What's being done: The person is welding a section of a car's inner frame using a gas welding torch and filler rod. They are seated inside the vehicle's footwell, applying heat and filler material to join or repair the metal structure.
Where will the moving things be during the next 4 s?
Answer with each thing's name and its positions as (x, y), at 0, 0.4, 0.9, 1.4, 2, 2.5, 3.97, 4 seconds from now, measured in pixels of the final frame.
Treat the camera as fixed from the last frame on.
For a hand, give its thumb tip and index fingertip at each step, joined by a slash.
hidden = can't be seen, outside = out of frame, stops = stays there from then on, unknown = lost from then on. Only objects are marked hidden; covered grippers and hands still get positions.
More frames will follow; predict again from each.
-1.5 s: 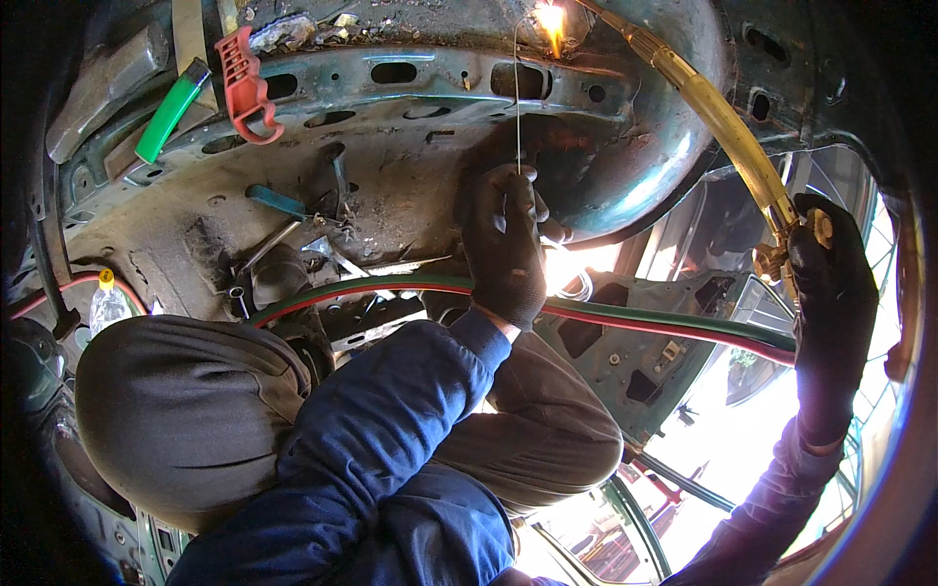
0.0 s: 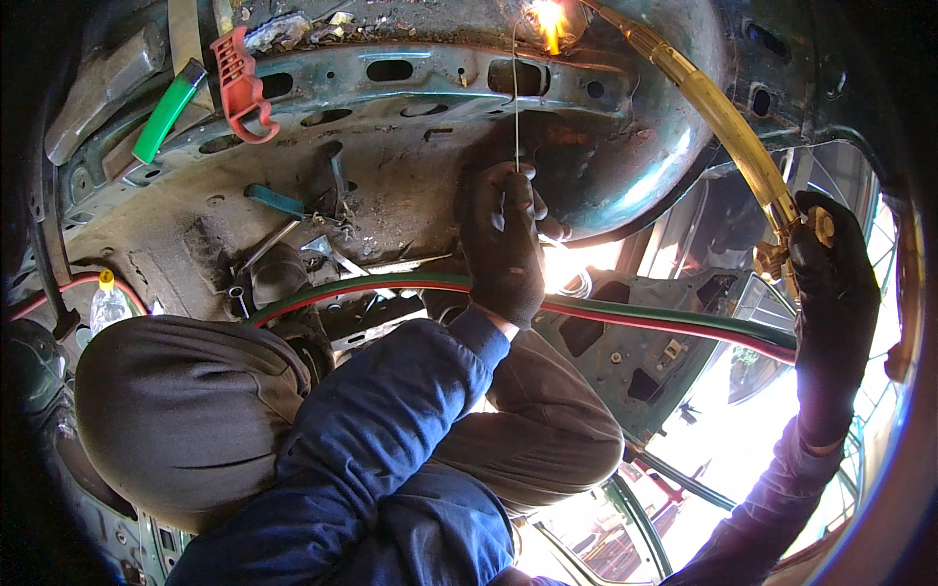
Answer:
brass gas welding torch: (728, 123) (727, 122) (727, 123) (727, 124) (728, 125) (730, 126) (760, 136) (766, 137)
right hand: (802, 235)/(810, 206) (802, 231)/(808, 206) (799, 233)/(807, 209) (801, 228)/(808, 207) (798, 239)/(808, 209) (799, 237)/(809, 207) (832, 275)/(835, 239) (841, 280)/(841, 246)

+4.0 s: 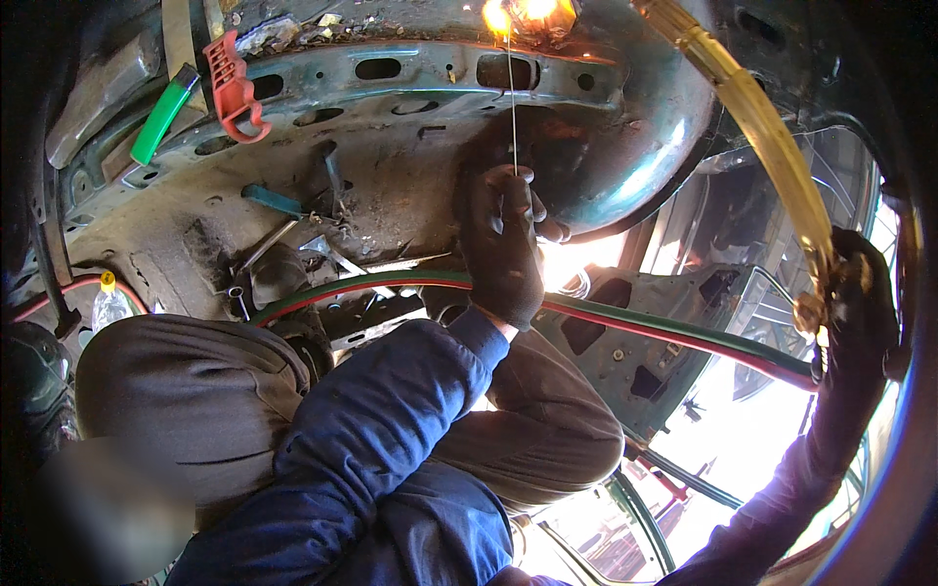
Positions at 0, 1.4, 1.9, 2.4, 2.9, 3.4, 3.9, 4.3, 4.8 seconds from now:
brass gas welding torch: (762, 126) (733, 111) (729, 113) (729, 115) (778, 182) (795, 238) (799, 254) (793, 255) (795, 246)
thin metal filler rod: (513, 103) (511, 94) (512, 96) (511, 96) (645, 30) (874, 344) (885, 381) (887, 335) (856, 155)
left hand: (521, 181)/(528, 177) (523, 173)/(530, 172) (522, 174)/(529, 172) (522, 174)/(528, 172) (709, 257)/(686, 216) (720, 473)/(770, 415) (721, 459)/(774, 440) (717, 461)/(755, 426) (749, 393)/(745, 329)
right hand: (842, 271)/(842, 236) (819, 247)/(791, 209) (809, 235)/(794, 197) (808, 224)/(806, 187) (818, 358)/(790, 331) (771, 407)/(739, 377) (761, 412)/(731, 388) (761, 412)/(730, 382) (779, 412)/(754, 380)

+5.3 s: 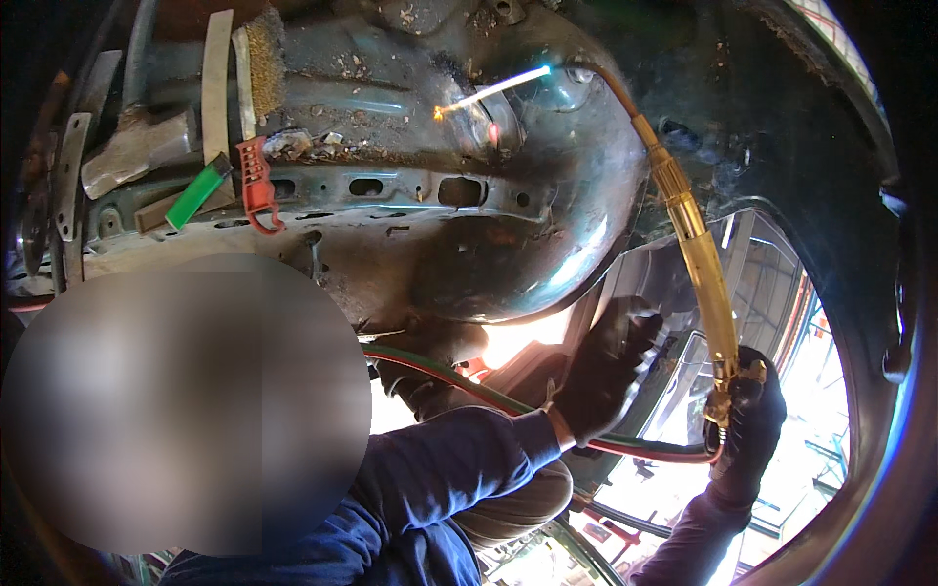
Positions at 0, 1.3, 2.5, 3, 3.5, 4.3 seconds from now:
brass gas welding torch: (696, 249) (617, 209) stops
thin metal filler rod: (709, 205) (628, 129) (627, 137) stops
left hand: (646, 317)/(651, 318) (588, 207)/(585, 255) (592, 226)/(591, 257) (590, 213)/(586, 258) (587, 210)/(599, 262) (585, 207)/(576, 267)
right hand: (756, 375)/(736, 357) (689, 307)/(700, 276) (689, 304)/(708, 274) stops

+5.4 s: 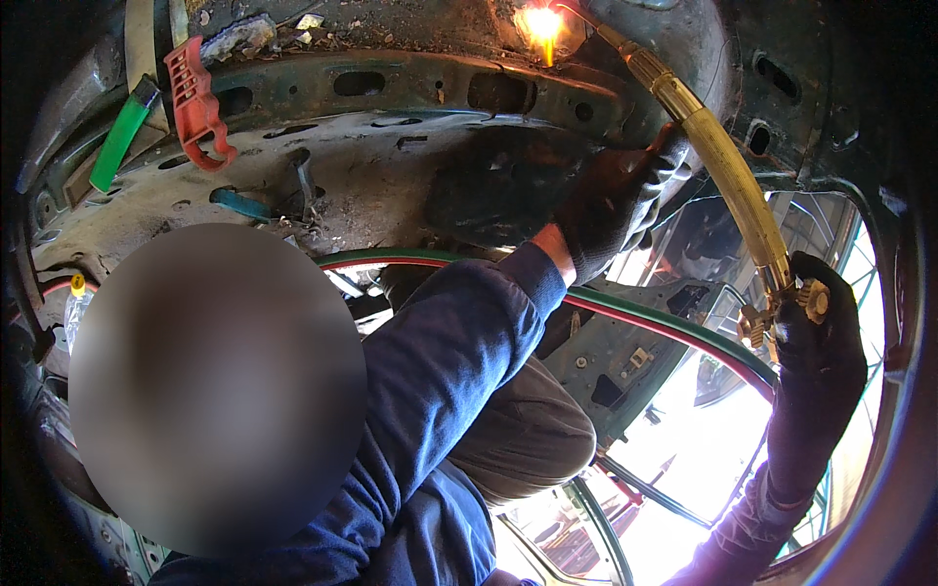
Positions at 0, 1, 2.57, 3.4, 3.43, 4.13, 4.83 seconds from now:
brass gas welding torch: (715, 149) (717, 151) (718, 153) (719, 157) (719, 155) (719, 154) (743, 176)
thin metal filler rod: (721, 62) (724, 63) (721, 64) (722, 71) (722, 69) (721, 69) (735, 135)
left hand: (669, 164)/(650, 203) (671, 159)/(649, 201) (673, 156)/(651, 209) (671, 153)/(649, 212) (670, 152)/(648, 211) (669, 154)/(646, 205) (696, 186)/(668, 227)
right hand: (782, 308)/(807, 264) (783, 311)/(809, 267) (785, 310)/(809, 265) (782, 315)/(808, 271) (782, 315)/(808, 270) (783, 309)/(806, 266) (814, 341)/(818, 311)

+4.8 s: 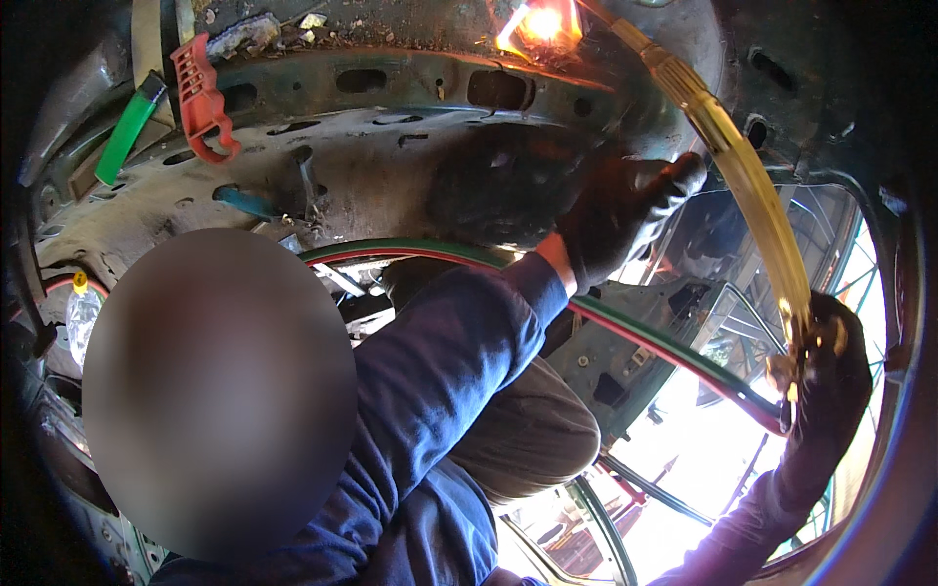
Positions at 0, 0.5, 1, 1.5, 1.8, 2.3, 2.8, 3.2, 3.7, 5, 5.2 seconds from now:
brass gas welding torch: (740, 168) (861, 244) (855, 295) (814, 341) (797, 338) (805, 318) (789, 234) (726, 202) (718, 179) (720, 152) (719, 152)
thin metal filler rod: (731, 126) (737, 180) (630, 144) (640, 164) (548, 143) (511, 151) (512, 113) (509, 106) (512, 107) stops
left hand: (694, 178)/(668, 220) (702, 294)/(702, 217) (615, 269)/(612, 210) (577, 273)/(597, 218) (543, 238)/(543, 186) (497, 227)/(495, 208) (495, 208)/(511, 176) (498, 196)/(511, 173) (497, 193)/(507, 177) (497, 188)/(508, 165) (497, 187)/(508, 166)
right hand: (815, 331)/(818, 301) (830, 465)/(830, 424) (802, 486)/(806, 451) (756, 486)/(754, 462) (745, 480)/(746, 458) (760, 474)/(752, 454) (803, 410)/(806, 378) (786, 351)/(794, 314) (784, 317)/(791, 285) (790, 294)/(803, 254) (791, 291)/(802, 253)

